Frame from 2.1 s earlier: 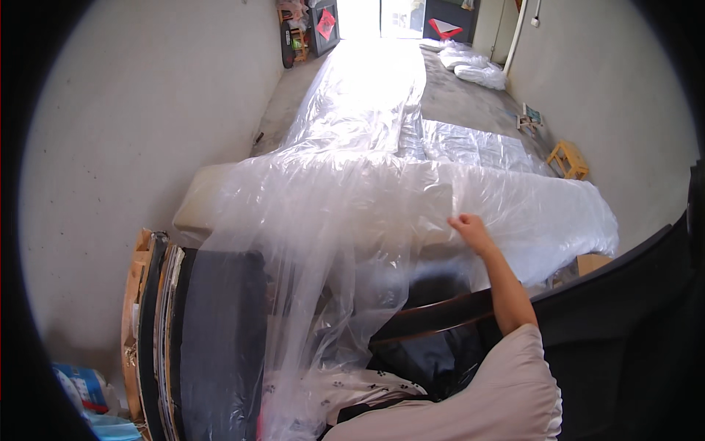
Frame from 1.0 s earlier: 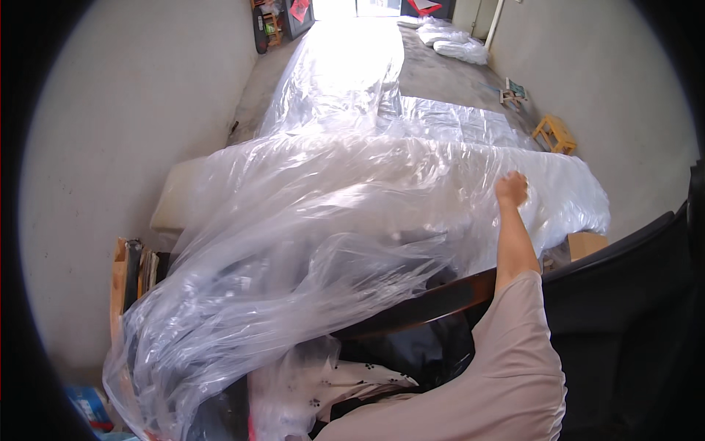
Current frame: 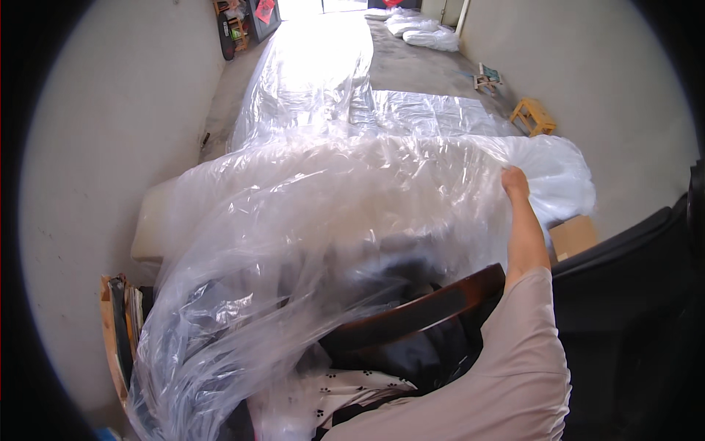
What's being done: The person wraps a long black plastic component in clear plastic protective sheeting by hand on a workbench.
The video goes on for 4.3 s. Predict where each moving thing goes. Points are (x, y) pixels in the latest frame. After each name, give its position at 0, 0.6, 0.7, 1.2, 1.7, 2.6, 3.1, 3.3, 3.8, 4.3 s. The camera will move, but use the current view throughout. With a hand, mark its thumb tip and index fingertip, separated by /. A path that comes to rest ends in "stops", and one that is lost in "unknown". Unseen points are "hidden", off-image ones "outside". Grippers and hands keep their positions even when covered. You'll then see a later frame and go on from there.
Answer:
clear plastic sheeting: (303, 237) (262, 270) (268, 264) (211, 385) outside (221, 408) outside outside outside outside
right hand: (504, 169)/(506, 170) (396, 219)/(406, 198) (423, 224)/(429, 202) (271, 341)/(263, 334) (131, 399)/(127, 400) (211, 373)/(214, 370) outside outside (106, 321)/(92, 307) (65, 247)/(43, 234)

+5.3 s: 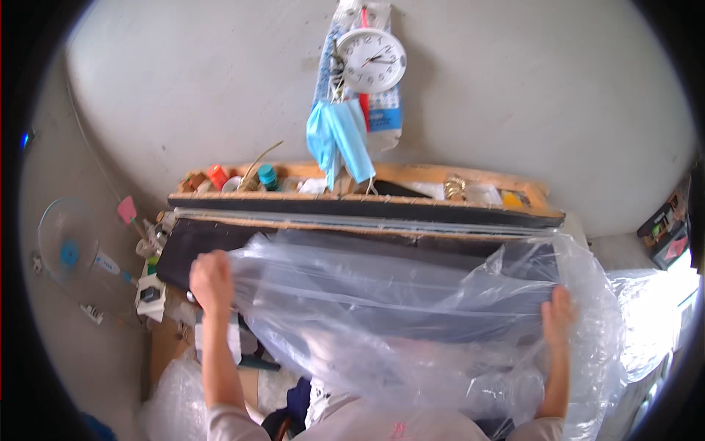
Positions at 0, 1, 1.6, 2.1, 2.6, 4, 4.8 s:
clear plastic sheeting: (402, 320) (442, 317) (432, 306) (419, 297) (444, 310) (433, 330) (380, 284)
left hand: (226, 265)/(224, 267) (266, 284)/(261, 279) (321, 256)/(318, 246) (333, 283)/(322, 259) (312, 233)/(310, 232) (176, 265)/(176, 258) (213, 223)/(204, 220)
right hand: (546, 309)/(558, 292) (574, 293)/(580, 283) (380, 327)/(381, 295) (402, 331)/(408, 298) (410, 325)/(411, 293) (538, 248)/(538, 245) (555, 221)/(552, 231)

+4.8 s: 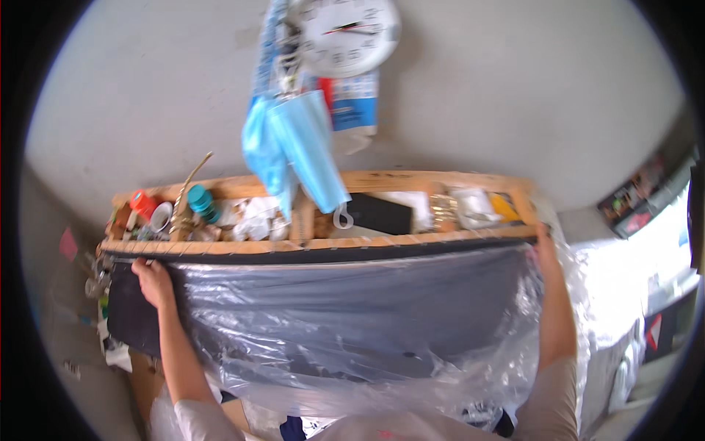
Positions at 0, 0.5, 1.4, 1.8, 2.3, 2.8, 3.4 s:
clear plastic sheeting: (363, 325) (426, 368) (392, 337) (407, 350) (419, 373) (414, 376) (405, 363)
left hand: (152, 262)/(142, 260) (238, 347)/(233, 342) (151, 297)/(149, 297) (129, 297)/(127, 297) (125, 295)/(124, 295) stops
right hand: (541, 223)/(534, 230) (518, 263)/(519, 263) (370, 393)/(366, 372) (532, 349)/(538, 342) (541, 305)/(543, 298) (552, 300)/(552, 300) (514, 386)/(511, 386)

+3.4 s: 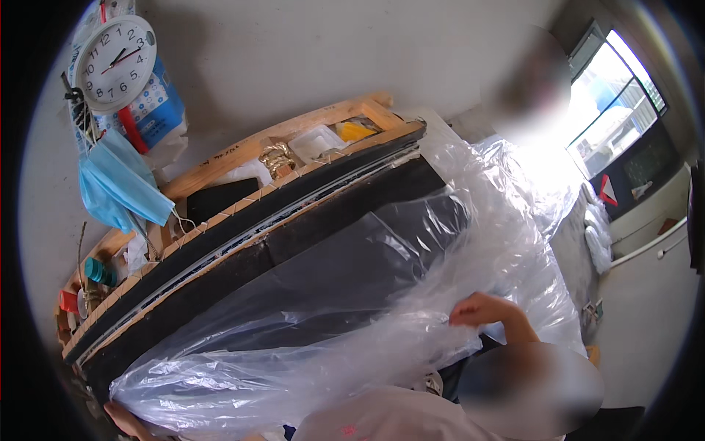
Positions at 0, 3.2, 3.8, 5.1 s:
clear plastic sheeting: (336, 331) (228, 335) (335, 328) (292, 361)
left hand: (110, 400)/(110, 401) (88, 356)/(85, 358) (161, 380)/(144, 368) (130, 360)/(140, 367)
right hand: (464, 306)/(461, 306) (440, 135)/(437, 130) (425, 183)/(432, 176) (377, 232)/(375, 216)

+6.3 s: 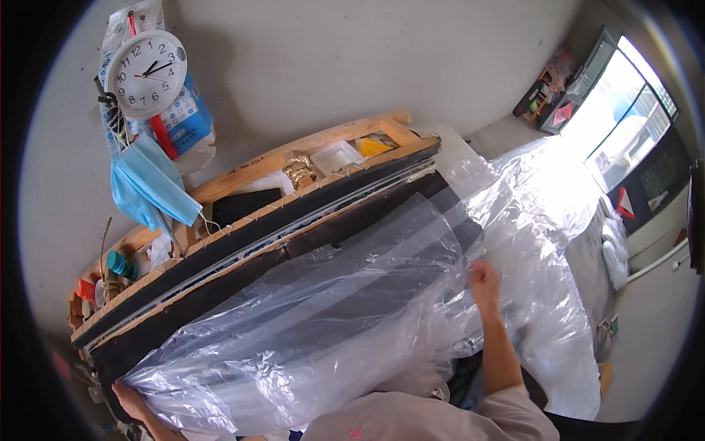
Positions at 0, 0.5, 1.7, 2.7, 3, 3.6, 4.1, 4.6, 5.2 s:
clear plastic sheeting: (336, 325) (336, 331) (261, 330) (344, 353) (397, 335) (432, 321) (380, 326) (330, 339) (406, 323)
left hand: (115, 381)/(115, 383) (114, 389)/(113, 389) (106, 342)/(101, 345) (169, 424)/(164, 425) (368, 373)/(369, 364) (375, 325)/(369, 311) (164, 339)/(164, 331) (147, 357)/(152, 361) (249, 390)/(254, 387)
right hand: (474, 270)/(475, 267) (425, 240)/(433, 215) (441, 147)/(435, 156) (367, 312)/(360, 312) (351, 340)/(348, 341) (403, 352)/(388, 325) (409, 304)/(403, 297) outside (562, 211)/(562, 189)

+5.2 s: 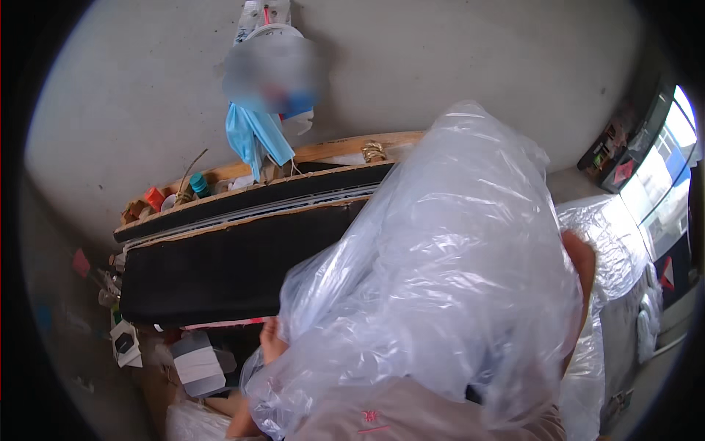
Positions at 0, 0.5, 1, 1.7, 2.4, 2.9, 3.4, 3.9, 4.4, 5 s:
clear plastic sheeting: (441, 270) (465, 277) (369, 294) (324, 294) (387, 287) (401, 298) (324, 274) (325, 254) (385, 281) (396, 285)
left hand: (275, 318)/(281, 317) (254, 244)/(262, 252) (205, 248)/(207, 252) (150, 267)/(153, 270) (139, 279)/(135, 282) (127, 320)/(126, 319) (163, 238)/(163, 242) (166, 234)/(160, 236) (242, 283)/(236, 280) (312, 258)/(312, 259)
right hand: (582, 200)/(585, 183) (605, 302)/(622, 301) (412, 331)/(401, 324) (425, 312)/(422, 303) (522, 260)/(533, 247) (468, 222)/(470, 210) (495, 185)/(495, 184) (499, 167)/(498, 170) (482, 198)/(491, 183) (447, 263)/(450, 237)

